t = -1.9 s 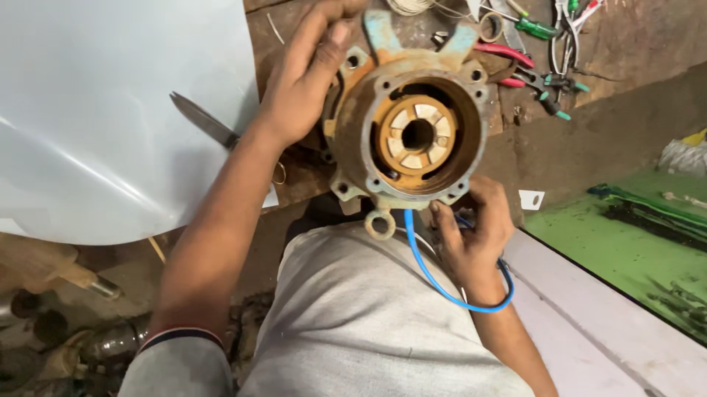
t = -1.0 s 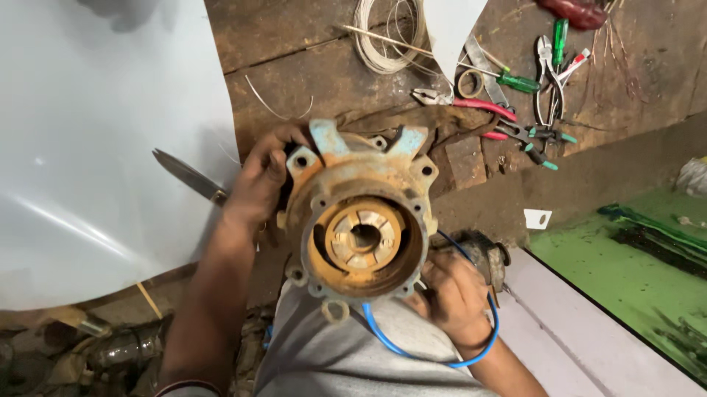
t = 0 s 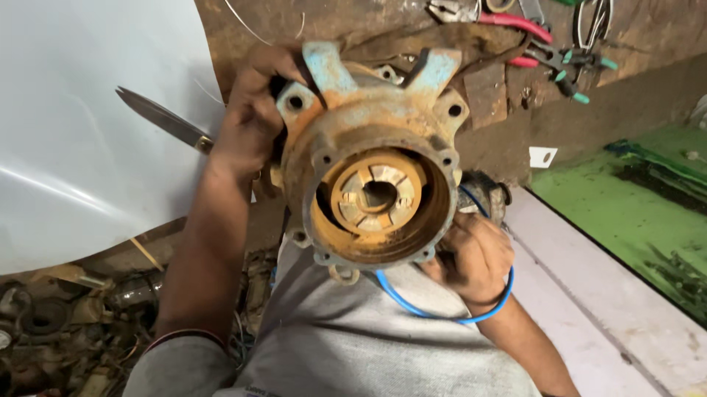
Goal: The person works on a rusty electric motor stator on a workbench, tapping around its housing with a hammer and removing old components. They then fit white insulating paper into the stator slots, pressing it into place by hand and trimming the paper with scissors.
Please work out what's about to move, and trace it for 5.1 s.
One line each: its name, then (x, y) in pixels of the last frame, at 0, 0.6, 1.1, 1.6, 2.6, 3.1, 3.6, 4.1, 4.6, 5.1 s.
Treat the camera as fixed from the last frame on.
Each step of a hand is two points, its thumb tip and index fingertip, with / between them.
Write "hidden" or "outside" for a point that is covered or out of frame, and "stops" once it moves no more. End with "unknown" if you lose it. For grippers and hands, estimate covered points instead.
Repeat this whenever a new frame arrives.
metal bolt: hidden hidden hidden hidden hidden hidden hidden (181, 111) (280, 226) (358, 315)
left hand: (263, 117)/(298, 78) (260, 104)/(298, 66) (200, 79)/(202, 43) (170, 101)/(160, 82) (240, 189)/(229, 178) (289, 228)/(270, 214) (269, 199)/(248, 181) (218, 133)/(170, 131) (337, 297)/(331, 302) (362, 334)/(335, 313)
right hand: (410, 241)/(445, 227) (410, 228)/(445, 211) (413, 209)/(418, 187) (436, 220)/(437, 211) (489, 148)/(496, 128) (437, 122)/(458, 112) (437, 111)/(461, 110) (486, 97)/(482, 107) (493, 319)/(485, 270) (376, 295)/(377, 301)

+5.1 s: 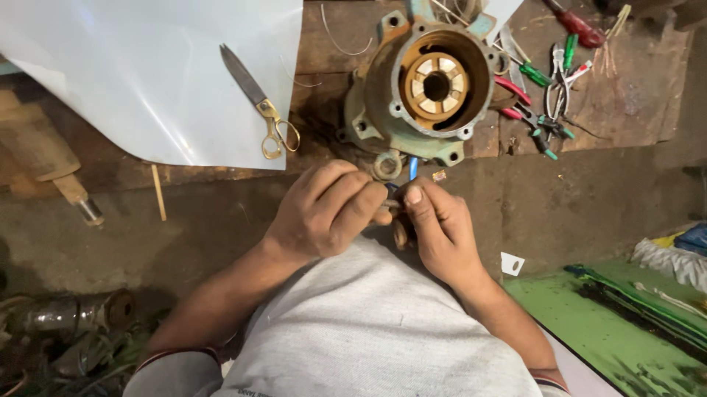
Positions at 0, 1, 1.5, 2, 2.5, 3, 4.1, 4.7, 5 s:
metal bolt: (391, 204) (388, 203) (385, 205) hidden hidden hidden (397, 219) (445, 212) hidden
left hand: (397, 211)/(379, 183) (390, 206)/(371, 194) (383, 209)/(366, 194) (383, 238)/(369, 218) (388, 276)/(359, 243) (385, 206)/(356, 207) (406, 225)/(381, 209) (456, 204)/(432, 192) (471, 170)/(454, 151)
right hand: (411, 187)/(402, 213) (423, 193)/(401, 216) (406, 212)/(394, 210) (381, 260)/(383, 270) (381, 273)/(384, 282) (392, 225)/(399, 210) (399, 234)/(405, 222) (445, 207)/(456, 195) (473, 177)/(472, 155)

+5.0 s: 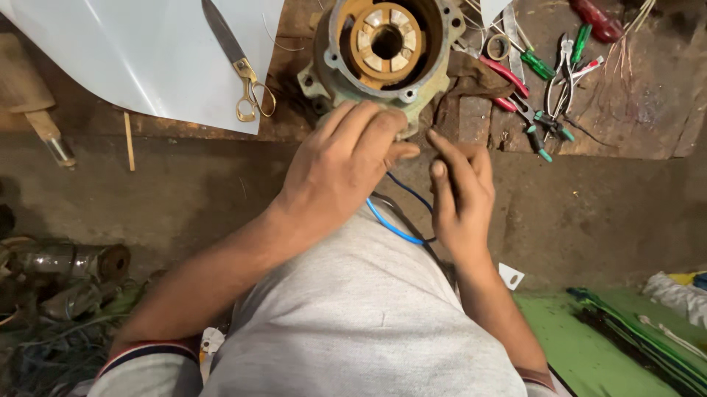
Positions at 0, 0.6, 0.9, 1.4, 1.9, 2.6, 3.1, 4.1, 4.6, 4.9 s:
left hand: (415, 149)/(400, 126) (398, 132)/(414, 109) (398, 137)/(419, 115) (388, 141)/(402, 117) (387, 141)/(400, 118) (389, 144)/(401, 118) (389, 147)/(402, 119) (395, 151)/(404, 126) (396, 149)/(405, 124) (399, 145)/(406, 125)
right hand: (434, 164)/(437, 139) (423, 151)/(415, 141) (412, 151)/(406, 136) (404, 128)/(394, 119) (399, 129)/(387, 118) (401, 130)/(385, 120) (404, 128)/(384, 122) (395, 150)/(376, 140) (402, 153)/(384, 142) (403, 144)/(381, 140)

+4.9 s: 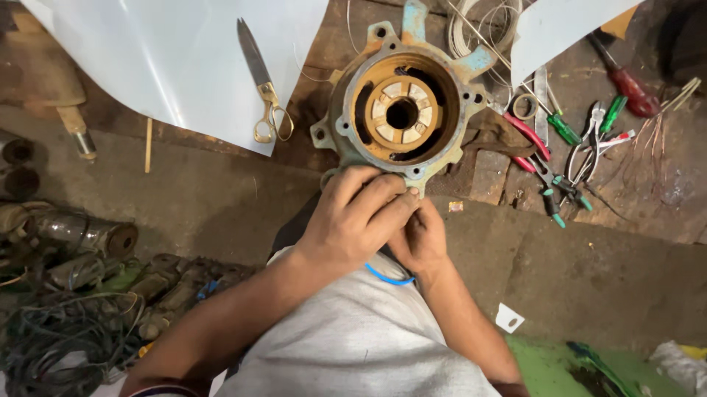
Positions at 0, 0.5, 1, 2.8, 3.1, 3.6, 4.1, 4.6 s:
metal bolt: (414, 192) hidden hidden hidden (416, 213) stops
steel-headed hammer: hidden hidden hidden hidden hidden hidden outside (504, 170)
left hand: (404, 212)/(413, 195) (403, 208)/(412, 194) (404, 203)/(413, 193) (395, 208)/(401, 186) unknown
right hand: (414, 193)/(393, 186) (415, 181)/(399, 191) (416, 183)/(399, 189) (446, 185)/(425, 193) (513, 243)/(492, 244) (506, 312)/(474, 292) (475, 306)/(582, 292) (467, 234)/(496, 219)

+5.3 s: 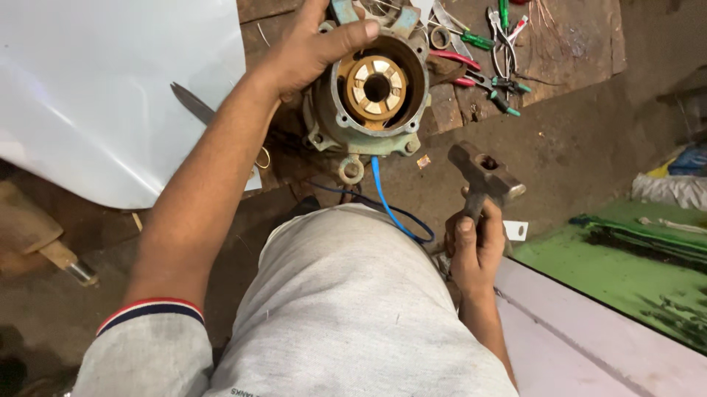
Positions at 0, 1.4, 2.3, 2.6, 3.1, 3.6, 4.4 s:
rusty motor housing with blue cable: (370, 97) (374, 131) (378, 137) (375, 144) (371, 149) (383, 109) (382, 102)
steel-headed hammer: (484, 176) (460, 156) (429, 98) (622, 131) (436, 101) (467, 186) (554, 256)
left hand: (367, 35)/outside (363, 78)/(356, 27) (360, 66)/(363, 37) (360, 77)/(361, 47) (356, 83)/(357, 53) (360, 34)/outside (356, 30)/(353, 39)
right hand: (464, 221)/(467, 197) (491, 209)/(483, 171) (467, 161)/(455, 115) (500, 175)/(487, 132) (488, 174)/(476, 137) (478, 218)/(475, 209) (474, 228)/(468, 212)

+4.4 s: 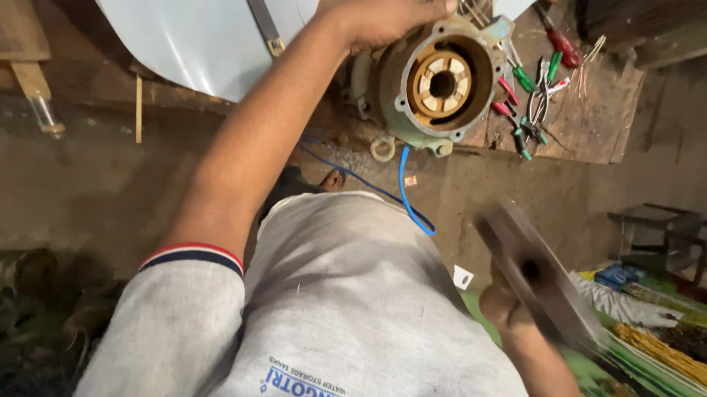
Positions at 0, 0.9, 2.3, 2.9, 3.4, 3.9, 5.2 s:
rusty motor housing with blue cable: (433, 88) (429, 91) (431, 89) (430, 94) (425, 102) (424, 104) (421, 107)
steel-headed hammer: (536, 276) (488, 249) (559, 49) (705, 16) (635, 40) (588, 62) (471, 45)
left hand: (448, 8)/(434, 20) (449, 12)/(442, 11) outside outside/(460, 3) outside (414, 6)/outside (414, 7)/outside
right hand: (472, 229)/(474, 213) (482, 245)/(480, 230) (570, 140)/(591, 93) (617, 82)/(648, 29) (566, 114)/(572, 72) (536, 114)/(526, 78) (536, 108)/(525, 76)

